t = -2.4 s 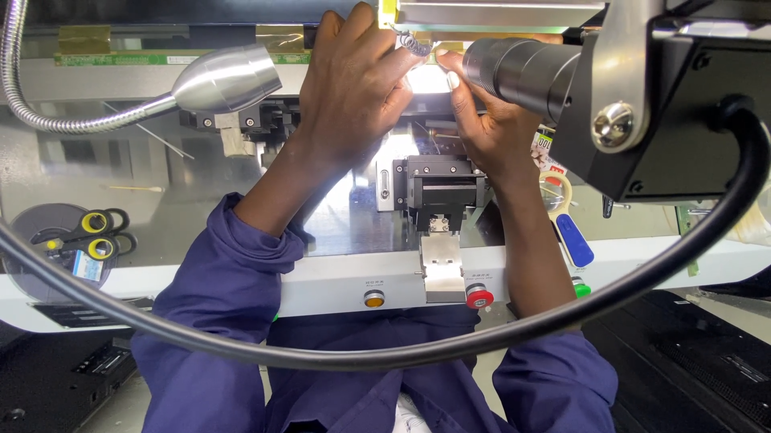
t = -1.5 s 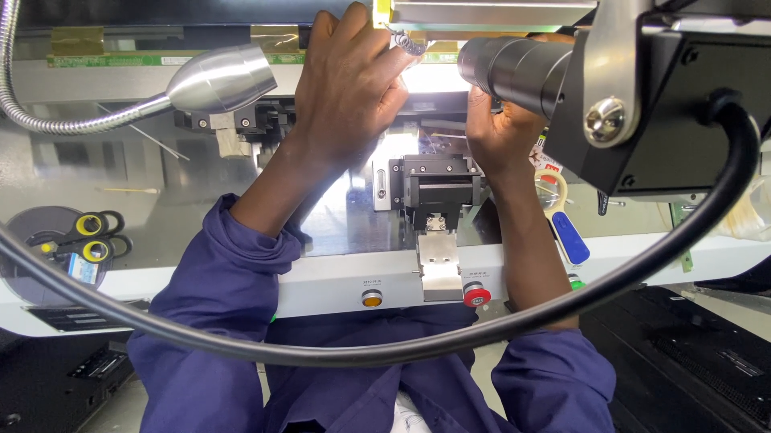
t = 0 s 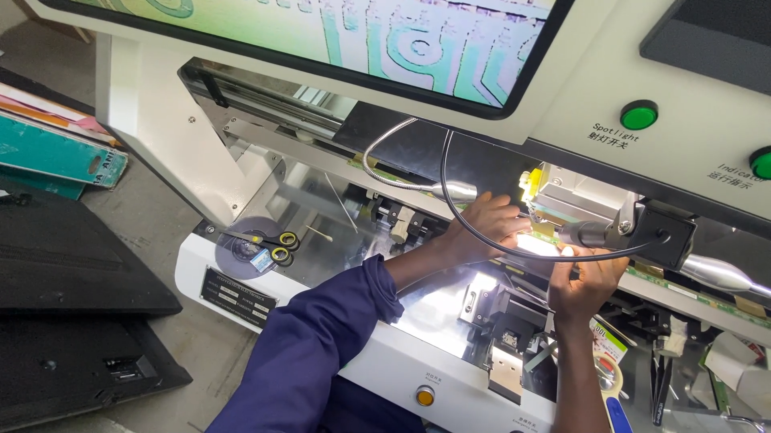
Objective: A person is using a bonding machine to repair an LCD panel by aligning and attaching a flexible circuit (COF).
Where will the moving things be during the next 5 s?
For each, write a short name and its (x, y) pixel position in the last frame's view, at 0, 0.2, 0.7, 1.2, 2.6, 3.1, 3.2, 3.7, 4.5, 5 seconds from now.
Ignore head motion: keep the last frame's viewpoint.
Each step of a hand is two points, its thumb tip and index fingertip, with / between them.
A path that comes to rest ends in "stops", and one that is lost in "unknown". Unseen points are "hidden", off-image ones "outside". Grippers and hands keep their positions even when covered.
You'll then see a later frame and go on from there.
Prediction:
right hand: (568, 248)/(564, 253) (568, 249)/(564, 256) (577, 259)/(574, 273) (569, 256)/(573, 290) (562, 239)/(561, 232) (567, 249)/(562, 241) (567, 249)/(563, 239) (568, 249)/(561, 236) (563, 238)/(559, 232) (545, 249)/(542, 235)

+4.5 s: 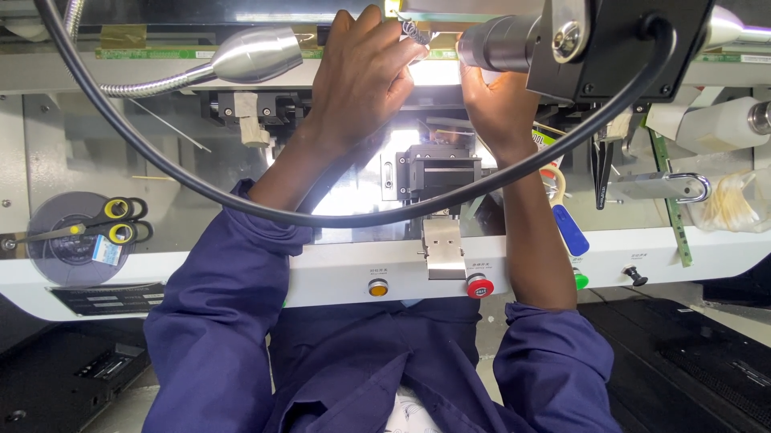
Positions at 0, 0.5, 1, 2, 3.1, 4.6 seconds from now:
left hand: (392, 65)/(410, 59) (391, 67)/(398, 69) (396, 65)/(404, 62) (387, 64)/(405, 58) (392, 58)/(420, 37) (397, 62)/(423, 40)
right hand: (466, 44)/(458, 35) (448, 71)/(437, 51) (452, 67)/(442, 55) (468, 67)/(452, 53) (459, 65)/(450, 55) (459, 65)/(451, 58)

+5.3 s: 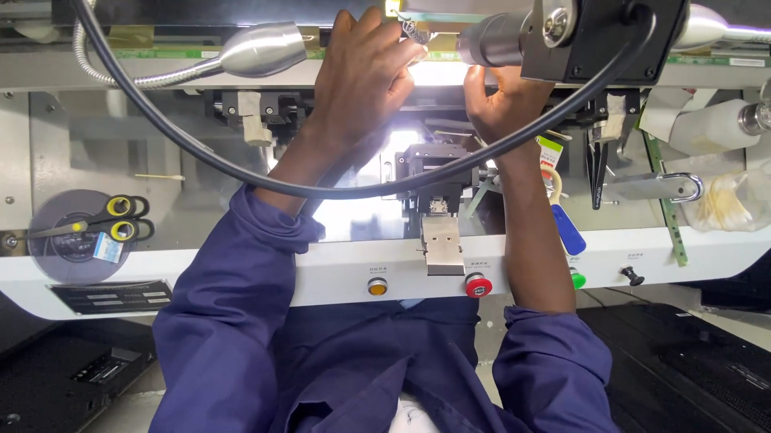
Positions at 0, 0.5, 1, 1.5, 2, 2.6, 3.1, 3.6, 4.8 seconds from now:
left hand: (393, 66)/(408, 59) (392, 65)/(409, 59) (391, 64)/(406, 63) (395, 62)/(411, 59) (396, 61)/(410, 60) (397, 62)/(411, 59) (391, 64)/(411, 58) (404, 72)/(414, 51) (333, 181)/(325, 196)
right hand: (482, 65)/(486, 89) (475, 64)/(464, 55) (457, 66)/(439, 56) (466, 64)/(448, 49) (472, 65)/(483, 97) (476, 67)/(482, 100) (468, 64)/(450, 56) (454, 61)/(439, 48) unknown

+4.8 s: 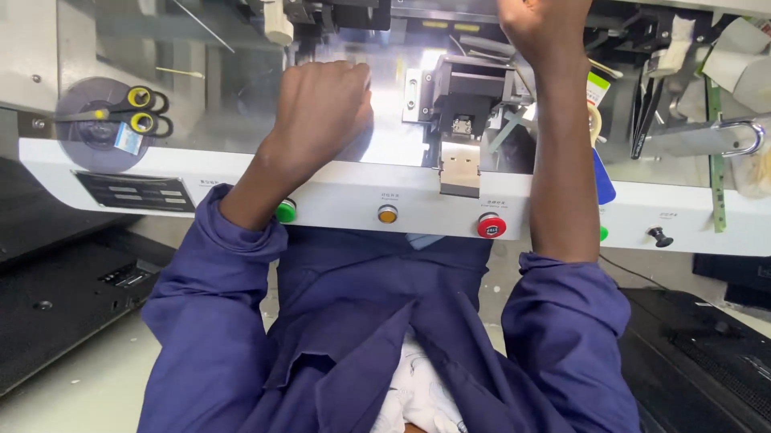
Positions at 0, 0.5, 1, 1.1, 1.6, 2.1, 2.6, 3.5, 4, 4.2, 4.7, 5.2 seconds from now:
wooden cotton swab: (179, 72) (179, 72) (255, 48) (272, 42) (373, 10) outside outside outside hidden hidden hidden hidden
left hand: (354, 92)/(344, 106) (354, 200)/(325, 209) (208, 62)/(187, 69) (191, 80)/(184, 77) (352, 23)/(358, 27) outside outside outside outside outside outside outside

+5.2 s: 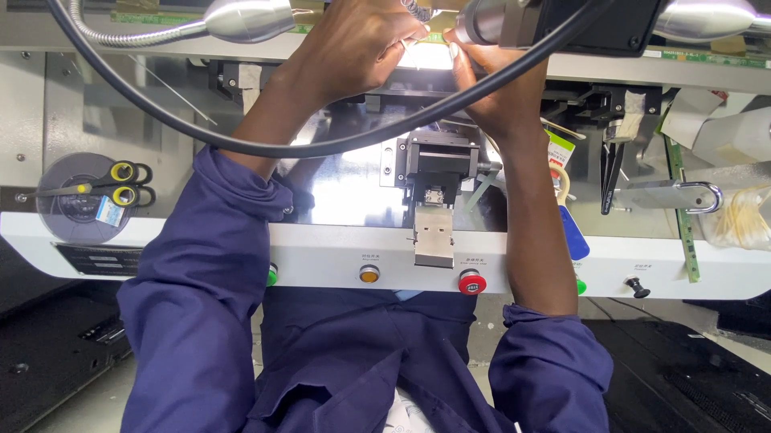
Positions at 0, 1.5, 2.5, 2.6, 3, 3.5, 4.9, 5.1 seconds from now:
left hand: (399, 41)/(408, 42) (397, 42)/(415, 25) (394, 38)/(403, 34) (392, 37)/(392, 39) (405, 41)/(414, 36) (397, 40)/(401, 43) (401, 41)/(416, 34) (402, 40)/(415, 36)
right hand: (457, 50)/(446, 35) (465, 38)/(479, 83) (498, 52)/(496, 86) (498, 50)/(504, 87) (495, 52)/(480, 44) (482, 44)/(478, 51) stops

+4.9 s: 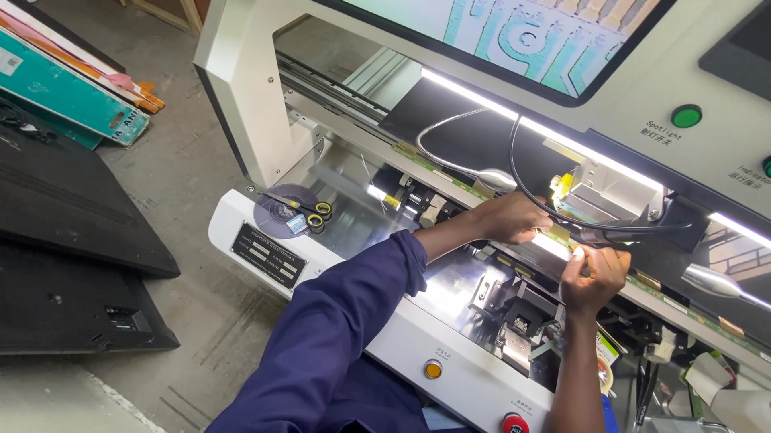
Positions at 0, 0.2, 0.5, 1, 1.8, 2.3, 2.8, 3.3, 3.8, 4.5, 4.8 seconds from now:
left hand: (529, 230)/(538, 231) (529, 230)/(537, 232) (529, 230)/(536, 231) (532, 226)/(527, 230) (529, 226)/(535, 229) (530, 225)/(538, 227) (533, 212)/(540, 218) (537, 220)/(542, 224) (536, 220)/(539, 225) (533, 227)/(546, 227) (531, 223)/(547, 228)
right hand: (581, 250)/(576, 253) (581, 250)/(576, 253) (582, 250)/(576, 252) (582, 253)/(575, 252) (582, 252)/(572, 239) (572, 253)/(567, 240) (569, 253)/(566, 264) (567, 255)/(574, 273) stops

